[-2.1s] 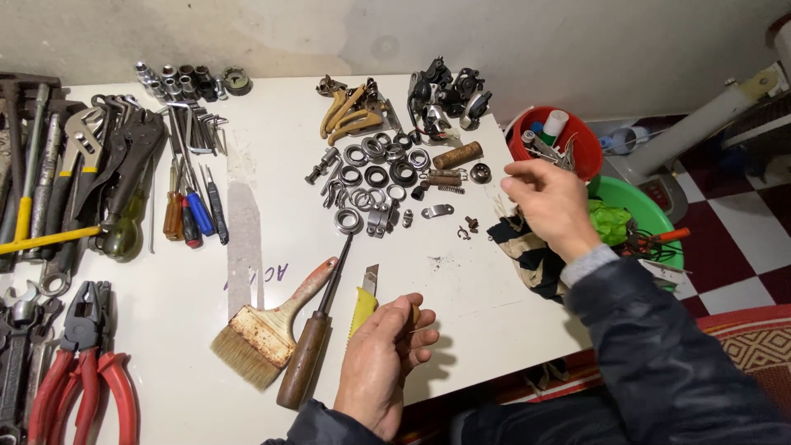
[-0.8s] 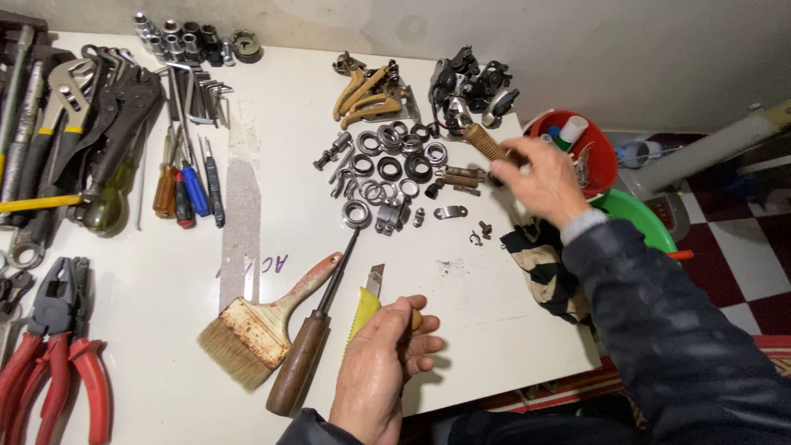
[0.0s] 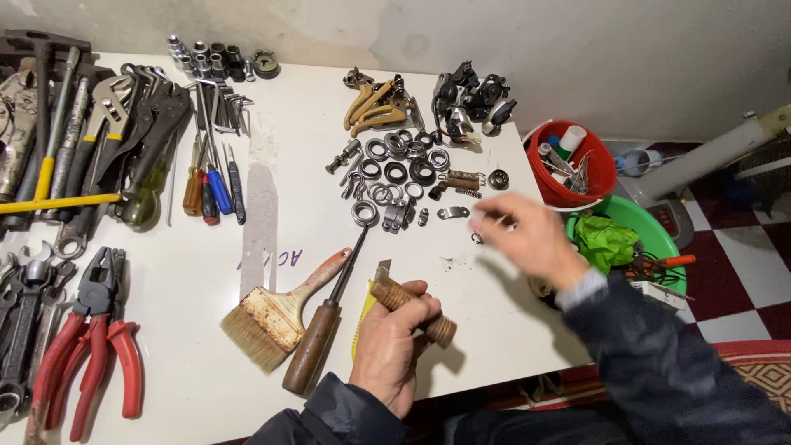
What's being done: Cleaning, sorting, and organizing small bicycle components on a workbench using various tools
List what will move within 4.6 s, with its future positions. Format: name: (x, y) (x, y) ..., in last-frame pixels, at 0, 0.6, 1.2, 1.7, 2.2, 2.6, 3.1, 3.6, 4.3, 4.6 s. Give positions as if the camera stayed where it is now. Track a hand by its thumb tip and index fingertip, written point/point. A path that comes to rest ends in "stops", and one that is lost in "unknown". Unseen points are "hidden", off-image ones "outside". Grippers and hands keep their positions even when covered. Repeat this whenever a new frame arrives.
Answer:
brown ribbed handlebar grip: (413, 311) (410, 326) (412, 330) (411, 331) (413, 329) (413, 329) (412, 330) (432, 342) (440, 347) (447, 367)
left hand: (434, 304)/(425, 289) (448, 311)/(433, 303) (452, 315)/(439, 307) (450, 314)/(437, 307) (453, 313)/(439, 305) (453, 314)/(439, 305) (432, 294)/(430, 302) (455, 316)/(451, 311) (459, 331)/(463, 326) (474, 352)/(470, 349)
right hand: (474, 223)/(476, 208) (460, 195)/(458, 161) (458, 189)/(467, 175) (462, 195)/(470, 191) (468, 188)/(474, 186) (455, 193)/(455, 183) (534, 234)/(542, 212) (566, 259)/(577, 246) (629, 442)/(635, 428) outside

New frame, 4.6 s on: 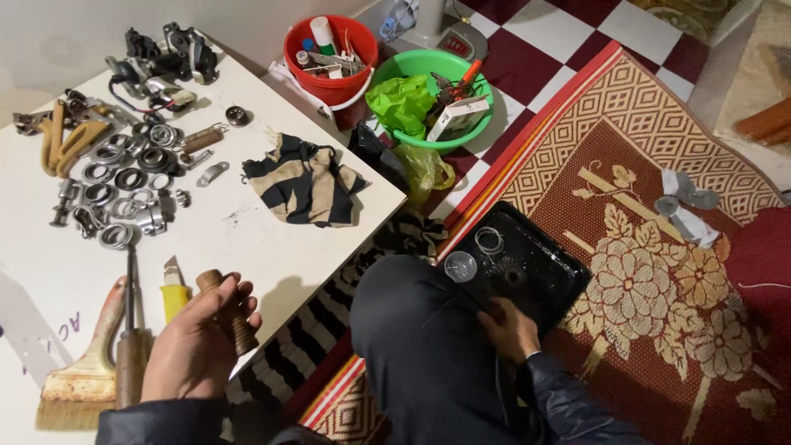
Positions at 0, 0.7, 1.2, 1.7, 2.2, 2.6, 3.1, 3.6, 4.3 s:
brown ribbed handlebar grip: (227, 311) (251, 292) (237, 282) (245, 295) (246, 301) (244, 301) hidden hidden hidden
green plastic bag: (402, 103) (402, 103) (402, 103) (396, 98) (401, 104) (416, 94) (441, 17) (348, 56) (250, 291)
left hand: (233, 284)/(236, 284) (256, 266)/(262, 264) (261, 272)/(246, 269) (270, 286)/(250, 285) (267, 300)/(238, 290) (257, 304)/(233, 288) (240, 300)/(218, 294) (192, 304)/(179, 282) (108, 335)/(110, 304)
right hand: (480, 314)/(490, 299) (450, 216)/(457, 210) (404, 126)/(412, 103) (388, 118)/(392, 95) (409, 121)/(413, 122) (438, 83)/(434, 75) outside outside (260, 289)/(244, 299)

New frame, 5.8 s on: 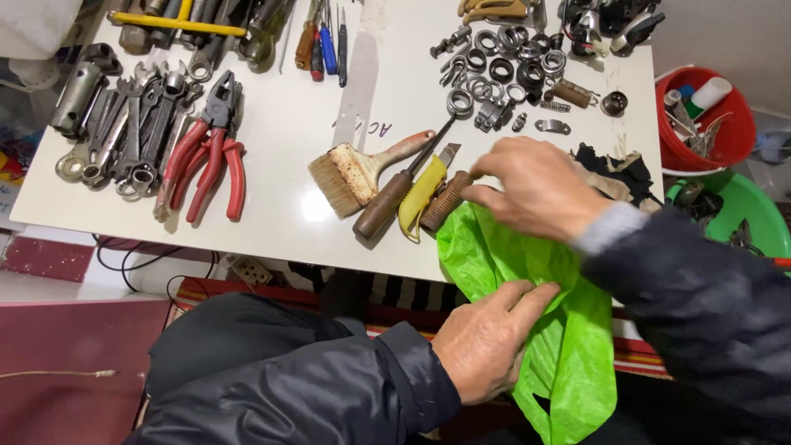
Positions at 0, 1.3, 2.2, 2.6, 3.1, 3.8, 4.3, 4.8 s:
brown ribbed handlebar grip: (446, 201) (446, 201) (446, 201) (446, 201) (446, 201) (446, 201) (441, 211) (474, 180)
green plastic bag: (538, 309) (566, 279) (557, 285) (555, 280) (557, 282) (550, 293) (521, 278) (550, 278)
left hand: (511, 341)/(552, 286) (486, 235)/(494, 225) (510, 252)/(537, 236) (515, 250)/(540, 251) (514, 252)/(540, 254) (528, 338)/(557, 332) (530, 335)/(548, 335) (530, 322)/(558, 329)
right hand: (461, 196)/(478, 180) (549, 268)/(550, 245) (527, 284)/(513, 278) (526, 296)/(522, 297) (524, 320)/(531, 331) (525, 196)/(524, 173) (463, 191)/(457, 187) (488, 192)/(492, 181)

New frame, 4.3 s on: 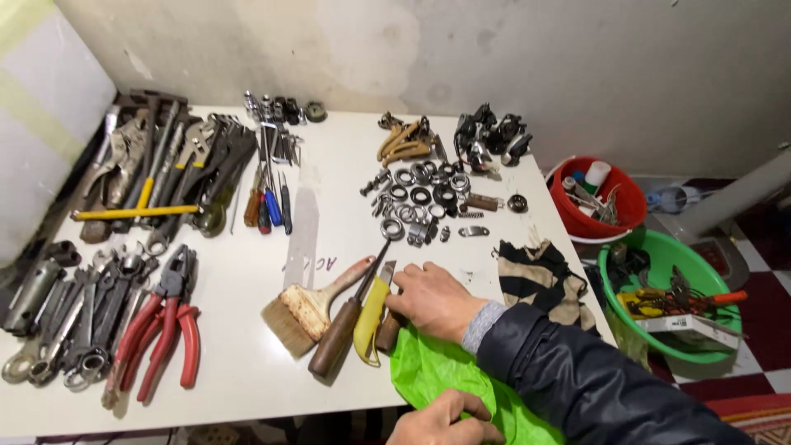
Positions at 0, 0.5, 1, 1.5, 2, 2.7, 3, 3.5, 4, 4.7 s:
brown ribbed handlebar grip: (391, 326) (409, 295) (440, 238) (428, 163) (398, 162) stops
green plastic bag: (463, 386) (484, 382) (475, 363) (472, 362) (469, 361) (492, 392) (502, 384) (493, 380) (493, 383) (500, 384)
right hand: (404, 305)/(399, 302) (421, 305)/(423, 294) (453, 251)/(456, 245) (441, 171)/(446, 158) (425, 162)/(432, 135) (510, 389)/(506, 298) (554, 354)/(534, 287) (540, 360)/(530, 300) (526, 382)/(522, 292) (518, 384)/(534, 288)

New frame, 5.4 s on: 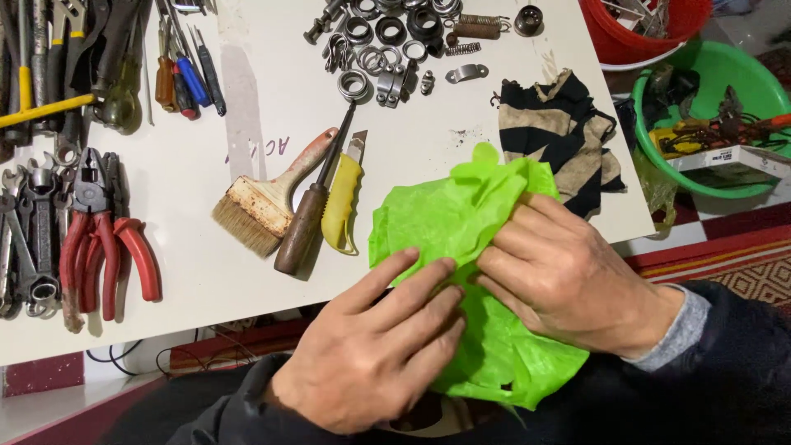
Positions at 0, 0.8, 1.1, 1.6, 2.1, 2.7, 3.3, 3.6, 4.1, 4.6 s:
green plastic bag: (476, 272) (464, 262) (460, 251) (475, 264) (479, 263) (478, 261) (476, 264) (473, 266) (471, 266) (463, 266)
black and beige striped rag: (559, 136) (559, 136) (559, 136) (545, 126) (565, 146) (562, 189) stops
small dark metal C-clip: hidden hidden hidden hidden (494, 106) (494, 106) (494, 106) (494, 106) (493, 104) (510, 72)
left hand: (455, 333)/(455, 324) (439, 265)/(419, 230) (412, 293)/(419, 220) (451, 269)/(443, 254) (453, 283)/(447, 269) (438, 284)/(439, 269) (432, 282)/(433, 268) (425, 284)/(432, 269) (413, 268)/(417, 242) (405, 266)/(414, 243)
right hand: (473, 265)/(482, 262) (492, 240)/(500, 251) (488, 239)/(459, 224) (506, 155)/(534, 116) (580, 134)/(585, 93) (506, 111)/(512, 110) (505, 108)/(502, 112) (499, 107)/(501, 108) (492, 106)/(496, 102) (519, 67)/(507, 79)

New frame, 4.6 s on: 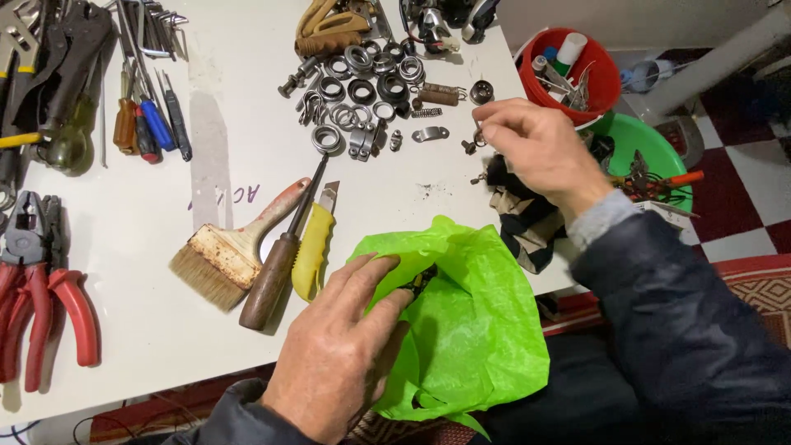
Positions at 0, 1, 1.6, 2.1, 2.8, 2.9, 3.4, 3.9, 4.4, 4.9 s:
green plastic bag: (451, 315) (460, 319) (458, 318) (457, 322) (459, 323) (459, 323) (458, 324) (457, 325) (462, 324) (459, 332)
left hand: (396, 317)/(403, 293) (392, 324)/(424, 297) (396, 324)/(421, 295) (400, 327)/(422, 295) (404, 327)/(423, 295) (405, 328)/(421, 297) (399, 334)/(421, 297) (386, 330)/(417, 291) (379, 327)/(411, 269) (369, 326)/(406, 267)
right hand: (487, 132)/(476, 141) (479, 178)/(480, 179) (494, 176)/(499, 174) (488, 180)/(484, 179) (484, 183)/(486, 184) (485, 180)/(485, 179) (477, 181)/(470, 176) (485, 168)/(482, 163) (441, 297)/(429, 297) (439, 280)/(424, 274)

